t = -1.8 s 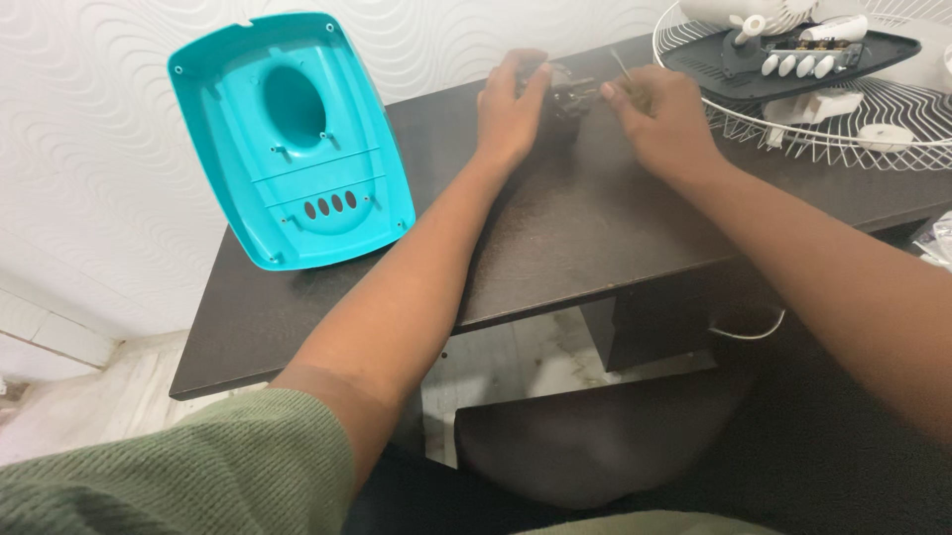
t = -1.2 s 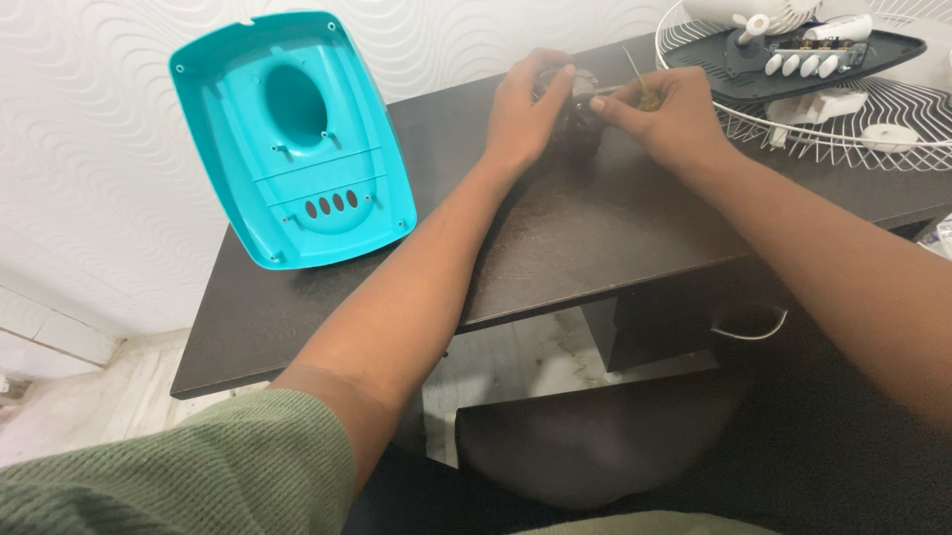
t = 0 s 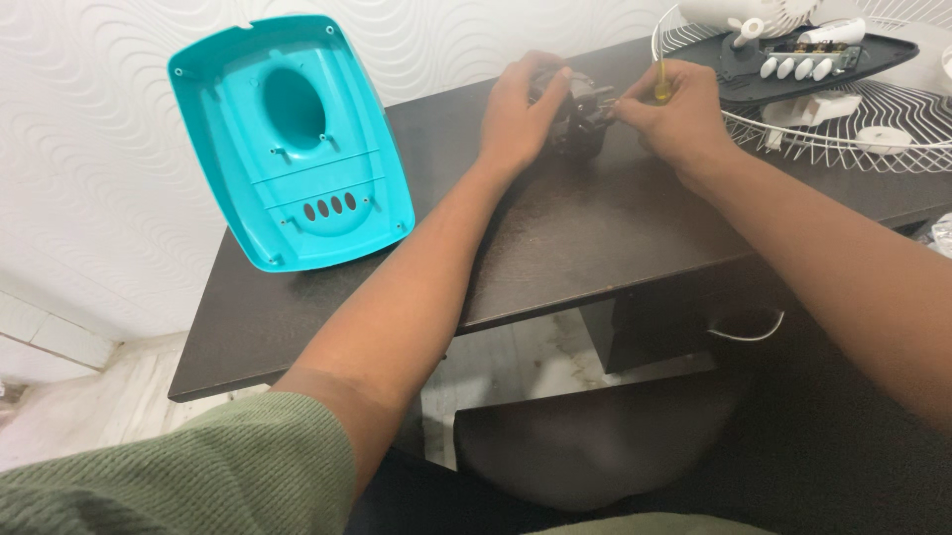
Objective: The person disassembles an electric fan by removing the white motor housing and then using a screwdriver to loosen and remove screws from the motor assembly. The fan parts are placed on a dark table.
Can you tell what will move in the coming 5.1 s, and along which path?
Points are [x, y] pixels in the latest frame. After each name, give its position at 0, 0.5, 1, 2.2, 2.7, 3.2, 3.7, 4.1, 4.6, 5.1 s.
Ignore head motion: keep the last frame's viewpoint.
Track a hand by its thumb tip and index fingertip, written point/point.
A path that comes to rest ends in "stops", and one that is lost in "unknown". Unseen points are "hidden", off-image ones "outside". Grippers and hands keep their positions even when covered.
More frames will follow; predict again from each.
dark metal fan motor: [573, 111] [552, 104] [553, 105] [557, 95] [525, 88] [536, 93] [529, 96] stops
yellow-handled screwdriver: [660, 82] [658, 90] [615, 106] [620, 82] [611, 94] [604, 95] [592, 103] [595, 104] [591, 104] [603, 90]
small metal screw: [607, 104] hidden hidden [604, 133] stops
left hand: [565, 74]/[558, 63] [530, 65]/[527, 61] [530, 65]/[532, 60] [583, 137]/[550, 39] [557, 108]/[507, 21] [566, 127]/[499, 26] [556, 135]/[501, 27] [550, 136]/[500, 28] [561, 132]/[504, 35] [563, 123]/[504, 38]
right hand: [612, 107]/[625, 104] [613, 112]/[618, 105] [609, 129]/[617, 114] [625, 94]/[629, 80] [607, 98]/[606, 86] [601, 99]/[596, 88] [589, 105]/[590, 97] [590, 107]/[593, 99] [589, 110]/[590, 101] [598, 95]/[606, 89]

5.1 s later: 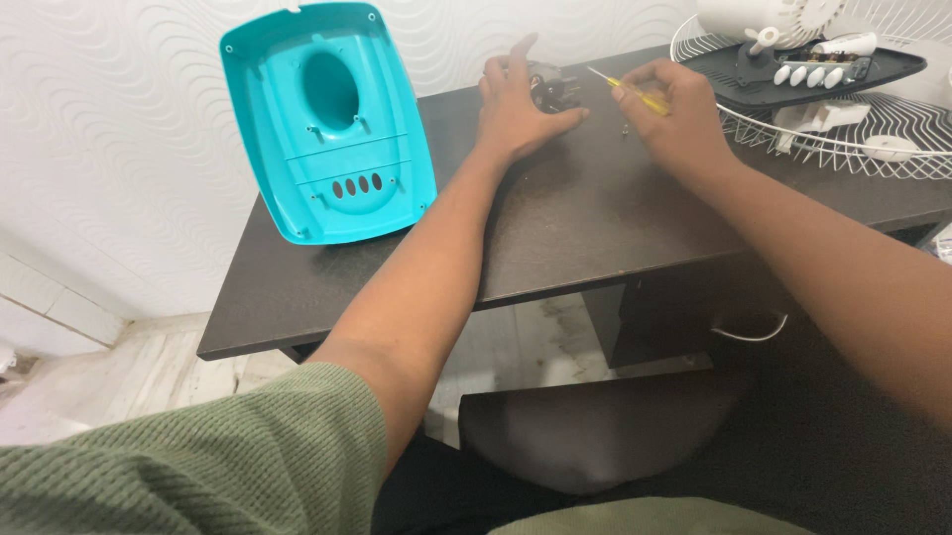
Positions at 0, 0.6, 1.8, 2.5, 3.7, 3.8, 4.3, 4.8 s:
yellow-handled screwdriver: [625, 89] [590, 91] [590, 98] [587, 93] [579, 93] [561, 112] [585, 97] [583, 106]
left hand: [582, 122]/[529, 34] [579, 130]/[522, 34] [574, 135]/[526, 42] [574, 131]/[531, 42] [568, 131]/[538, 54] stops
right hand: [621, 94]/[628, 89] [594, 90]/[601, 95] [597, 85]/[593, 107] [594, 83]/[591, 108] [578, 79]/[596, 91] [566, 107]/[573, 109] [591, 102]/[588, 90] [594, 105]/[592, 97]

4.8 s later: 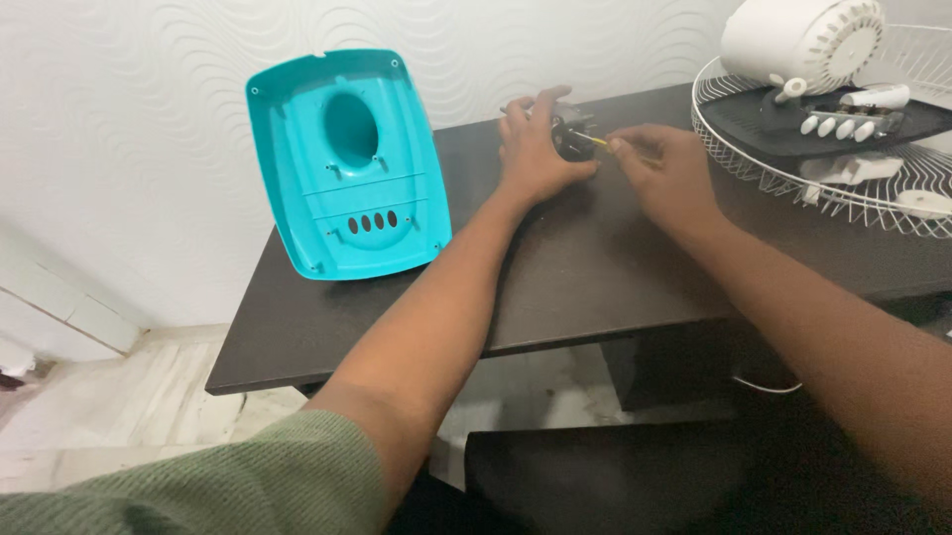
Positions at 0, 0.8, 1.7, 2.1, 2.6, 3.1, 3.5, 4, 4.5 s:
right hand: [615, 144]/[613, 135] [609, 152]/[614, 140] [601, 155]/[603, 139] [591, 166]/[590, 158] [595, 154]/[594, 142] [594, 136]/[621, 151] [597, 144]/[612, 139] stops

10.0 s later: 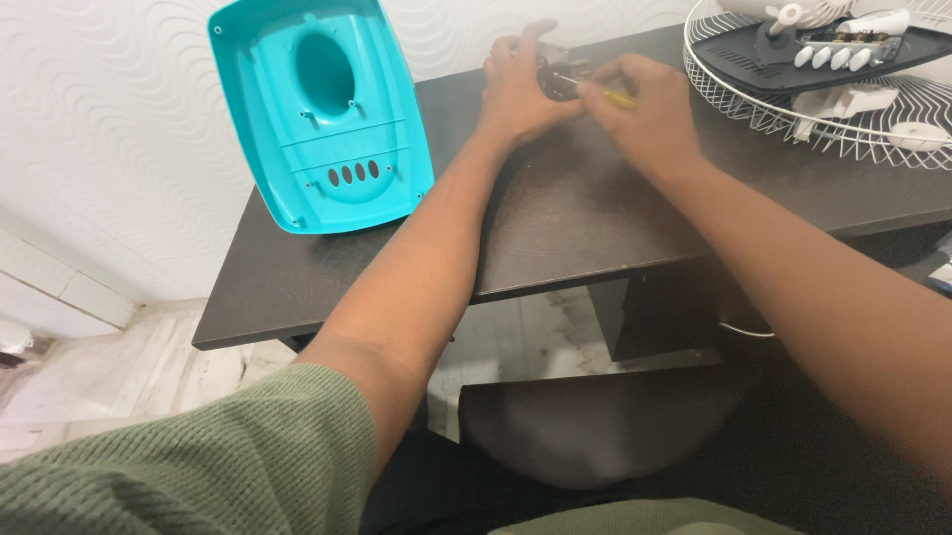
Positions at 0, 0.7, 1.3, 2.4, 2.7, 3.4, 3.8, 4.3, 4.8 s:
left hand: [585, 106]/[549, 22] [585, 108]/[549, 22] [579, 109]/[549, 22] [579, 111]/[550, 25] [579, 113]/[557, 29] [536, 71]/[541, 59] [544, 66]/[545, 60] stops

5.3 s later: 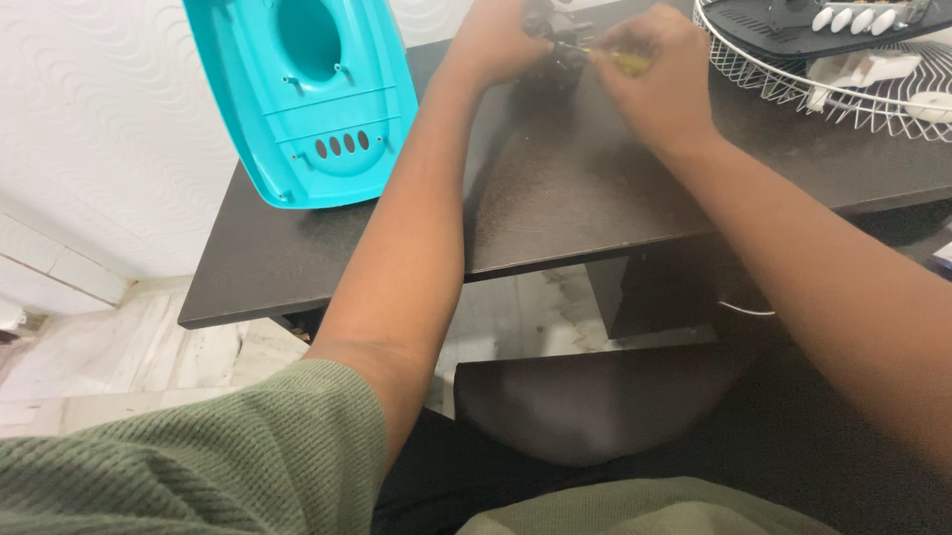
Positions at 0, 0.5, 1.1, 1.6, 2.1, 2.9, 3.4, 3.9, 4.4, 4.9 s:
yellow-handled screwdriver: [599, 55] [596, 58] [630, 16] [607, 42] [615, 22] [592, 41] [608, 38] [602, 48] [602, 49] [657, 15]
left hand: [543, 47]/[538, 16] [547, 59]/[539, 13] [565, 51]/[548, 2] [577, 84]/[562, 3] [563, 70]/[558, 4] [558, 66]/[559, 1] [564, 65]/outside [560, 64]/outside [549, 70]/[558, 1] [548, 72]/[558, 4]
right hand: [601, 57]/[605, 52] [596, 66]/[599, 56] [622, 17]/[617, 24] [579, 70]/[593, 42] [602, 41]/[616, 33] [600, 39]/[602, 43] [612, 39]/[607, 23] [608, 61]/[603, 45] [607, 63]/[601, 46] [648, 13]/[653, 9]

